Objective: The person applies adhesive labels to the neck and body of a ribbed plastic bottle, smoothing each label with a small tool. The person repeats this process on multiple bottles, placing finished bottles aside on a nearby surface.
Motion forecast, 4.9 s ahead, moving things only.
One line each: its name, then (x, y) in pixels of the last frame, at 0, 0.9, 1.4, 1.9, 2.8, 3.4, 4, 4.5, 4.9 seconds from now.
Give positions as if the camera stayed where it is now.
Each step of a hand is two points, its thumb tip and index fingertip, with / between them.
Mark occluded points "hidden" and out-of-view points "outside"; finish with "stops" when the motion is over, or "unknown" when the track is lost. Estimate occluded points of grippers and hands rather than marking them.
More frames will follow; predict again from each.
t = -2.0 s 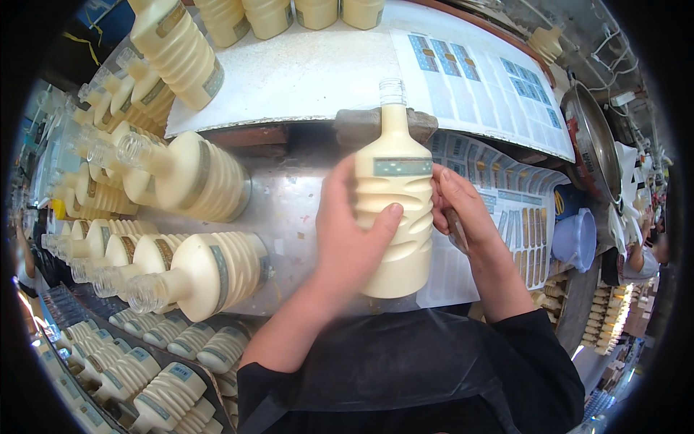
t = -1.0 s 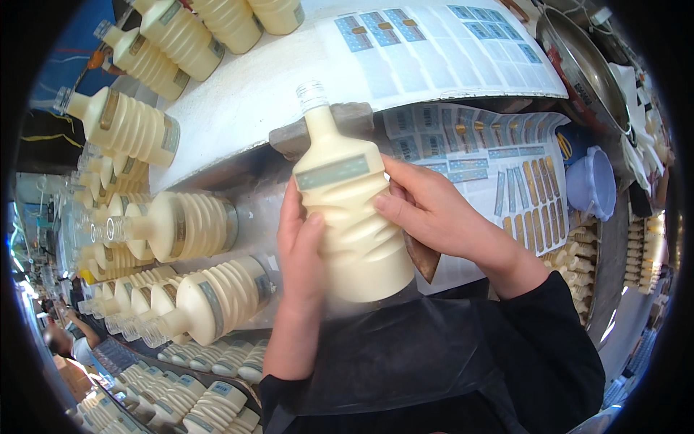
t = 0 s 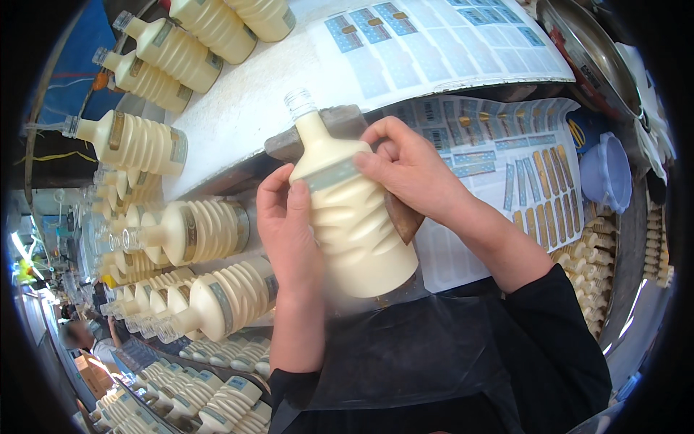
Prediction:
cream ribbed bottle: (345, 212) (347, 210) (351, 212) (353, 211) (353, 212) (354, 213) (351, 232) (359, 210) (353, 211)
flat brown scraper: (404, 219) (399, 220) (418, 225) (411, 210) (344, 124) (346, 119) (277, 133) (351, 118) (367, 105)
left hand: (293, 182)/(291, 168) (287, 185)/(284, 169) (287, 186)/(294, 165) (305, 180)/(301, 164) (302, 177)/(304, 159) (284, 184)/(306, 157) (287, 179)/(314, 156) (306, 173)/(309, 158) (294, 174)/(295, 152)
right hand: (353, 160)/(365, 150) (348, 161)/(360, 150) (369, 154)/(361, 142) (357, 156)/(367, 141) (353, 115)/(349, 83) (358, 107)/(355, 76) (295, 153)/(279, 116) (363, 113)/(352, 81) (377, 106)/(376, 72)

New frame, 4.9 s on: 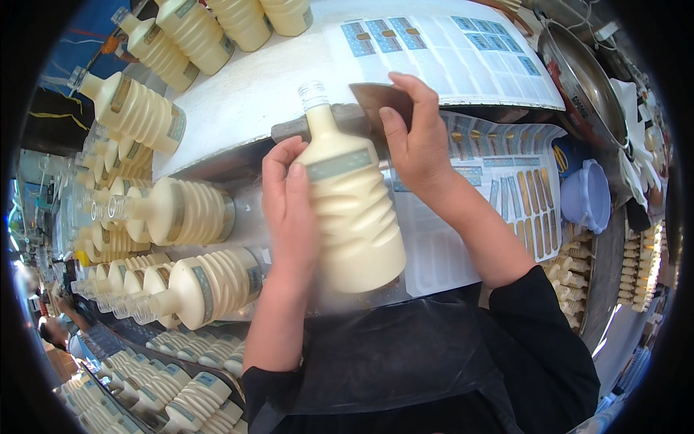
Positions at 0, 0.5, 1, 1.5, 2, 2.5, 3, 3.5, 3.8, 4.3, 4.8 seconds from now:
cream ribbed bottle: (349, 206) (348, 206) (347, 206) (345, 206) (348, 204) (343, 178) (344, 209) (353, 201) (349, 201) (337, 165) (345, 200)
flat brown scraper: (376, 106) (394, 206) (388, 209) (387, 207) (380, 153) (348, 141) (306, 127) (388, 129) (393, 132) (442, 117) (476, 108)
left hand: (297, 162)/(299, 142) (316, 155)/(308, 141) (308, 157)/(309, 141) (294, 156)/(314, 141) (295, 161)/(312, 141) (273, 169)/(314, 138) (261, 167)/(307, 143) (348, 212)/(315, 158) (351, 219)/(302, 165) (346, 208)/(302, 176) (348, 232)/(292, 185)
right hand: (385, 110)/(390, 77) (357, 146)/(350, 142) (349, 162)/(350, 145) (345, 154)/(350, 146) (390, 146)/(388, 127) (332, 225)/(313, 213) (312, 141)/(304, 117) (391, 134)/(400, 104) (390, 137)/(395, 112) (297, 224)/(292, 218) (480, 64)/(474, 57)

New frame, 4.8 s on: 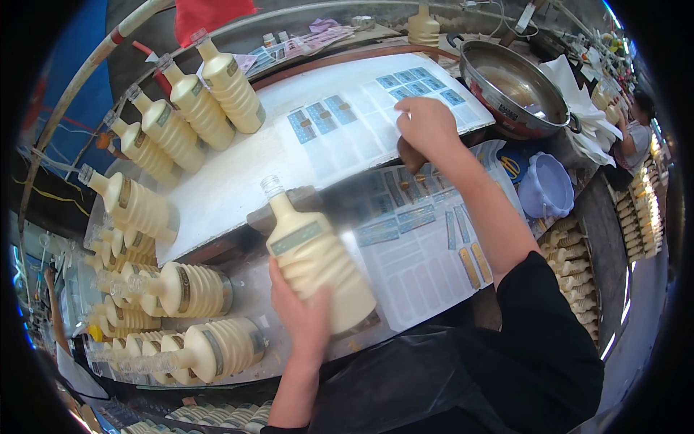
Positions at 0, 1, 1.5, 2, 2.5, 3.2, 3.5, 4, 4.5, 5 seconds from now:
flat brown scraper: (411, 155) (433, 214) (416, 271) (393, 328) (389, 327) (391, 325) (392, 325) (371, 277) (330, 344) (354, 273)
blue barcode label: hidden (398, 175) (332, 320) (336, 312) stops
left hand: (324, 289)/(272, 259) (327, 310)/(286, 282) (327, 300)/(287, 277) (329, 308)/(288, 282) (330, 308)/(287, 282) (333, 309)/(289, 280) (333, 309)/(287, 281) (341, 311)/(287, 282) (299, 311)/(290, 283) (318, 299)/(287, 281)
right hand: (404, 116)/(400, 110) (409, 176)/(408, 171) (366, 310)/(352, 309) (356, 303)/(363, 253) (348, 302)/(360, 254) (346, 297)/(357, 256) (347, 298)/(357, 254) (369, 257)/(358, 250) (357, 344)/(346, 346) (364, 277)/(363, 251)

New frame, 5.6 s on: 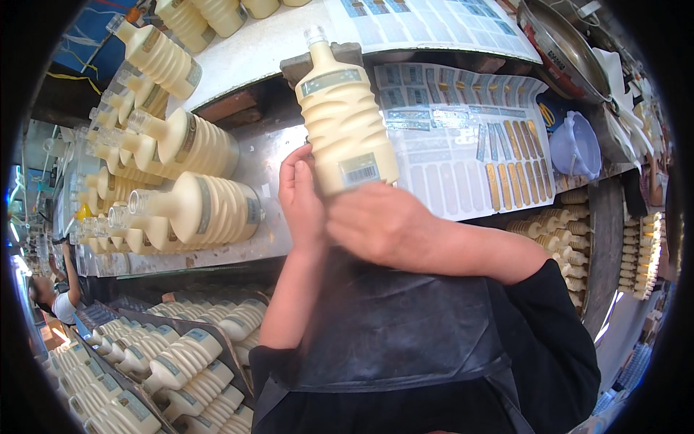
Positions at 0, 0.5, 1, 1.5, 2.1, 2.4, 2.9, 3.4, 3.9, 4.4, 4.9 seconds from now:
cream ribbed bottle: (344, 123) (342, 121) (344, 122) (335, 130) (209, 30) (170, 53) (162, 57) (186, 44) (190, 37) stops
flat brown scraper: (334, 202) (380, 154) (348, 200) (368, 170) (537, 176) hidden hidden hidden (540, 299) (499, 260) (403, 184)
blue barcode label: (359, 171) (361, 175) (359, 172) (366, 188) (275, 41) (207, 56) (191, 65) (216, 56) (224, 50) stops
cream ribbed bottle: hidden hidden hidden hidden hidden (530, 272) (504, 292) (503, 292) (525, 265) (496, 207) (342, 124)
left hand: (299, 160)/(310, 147) (318, 163)/(309, 146) (285, 122)/(279, 105) (289, 62)/(301, 64) outside (133, 14)/(114, 37) (136, 17)/(113, 39) (158, 16)/(144, 13) (412, 45)/(412, 36) (471, 236)/(467, 159) (329, 116)/(300, 103)
right hand: (358, 231)/(341, 220) (389, 162)/(391, 139) (380, 213)/(367, 205) (382, 176)/(374, 162) (551, 159)/(543, 153) (581, 219)/(573, 223) (512, 296)/(517, 306) (509, 293)/(513, 298) (543, 274)/(549, 273) (558, 120)/(534, 98) (359, 143)/(364, 122)

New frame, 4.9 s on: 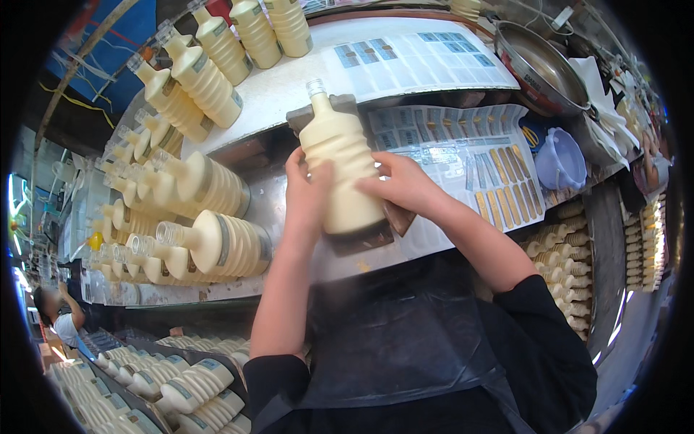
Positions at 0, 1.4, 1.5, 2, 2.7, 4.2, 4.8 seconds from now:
flat brown scraper: (399, 218) (472, 239) (471, 240) hidden hidden (562, 92) (549, 157)
cream ribbed bottle: (342, 168) (367, 158) (370, 160) (370, 160) (370, 160) (335, 178) (332, 177)
gold strip label: (483, 207) (483, 207) (483, 207) (483, 207) (483, 215) (543, 76) (557, 84)
left hand: (330, 161)/(304, 150) (357, 191)/(318, 151) (363, 194)/(328, 152) (418, 218)/(425, 196) (452, 225)/(459, 216) (324, 178)/(290, 147) (323, 170)/(289, 145)
right hand: (357, 184)/(361, 165) (473, 206)/(469, 191) (473, 208)/(469, 192) (480, 247)/(484, 229) (484, 241)/(486, 235) (550, 75)/(556, 79) (562, 86)/(561, 96)

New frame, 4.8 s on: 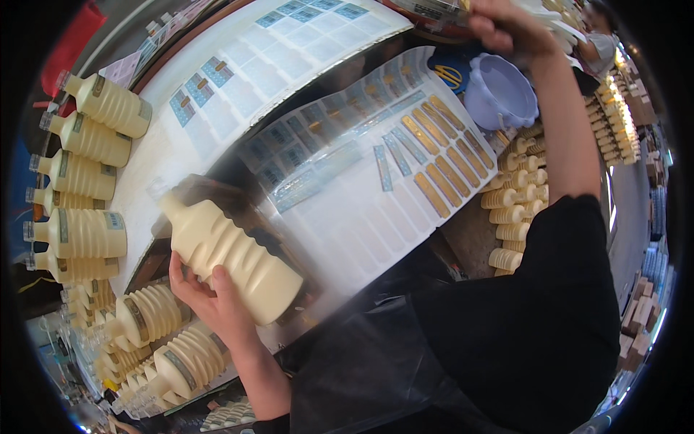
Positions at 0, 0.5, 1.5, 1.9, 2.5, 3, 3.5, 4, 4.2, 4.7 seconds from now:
flat brown scraper: (483, 97) (471, 209) (279, 242) (277, 246) (277, 253) (279, 249) (280, 247) (280, 243) (279, 243) (278, 219)
gold strip label: (466, 5) (430, 197) (211, 227) (209, 229) (212, 233) (215, 230) (215, 230) stops
left hand: (217, 267)/(177, 252) (220, 263)/(171, 254) (188, 243)/(190, 251) (177, 245)/(172, 234) (198, 236)/(183, 228) stops
right hand: (474, 5)/(477, 19) (437, 191)/(441, 195) (219, 214)/(232, 213) (220, 214)/(233, 212) (210, 226)/(225, 199) (215, 217)/(215, 201) (216, 212)/(215, 201) (216, 209)/(215, 202) (216, 209)/(215, 202) (230, 180)/(220, 182)

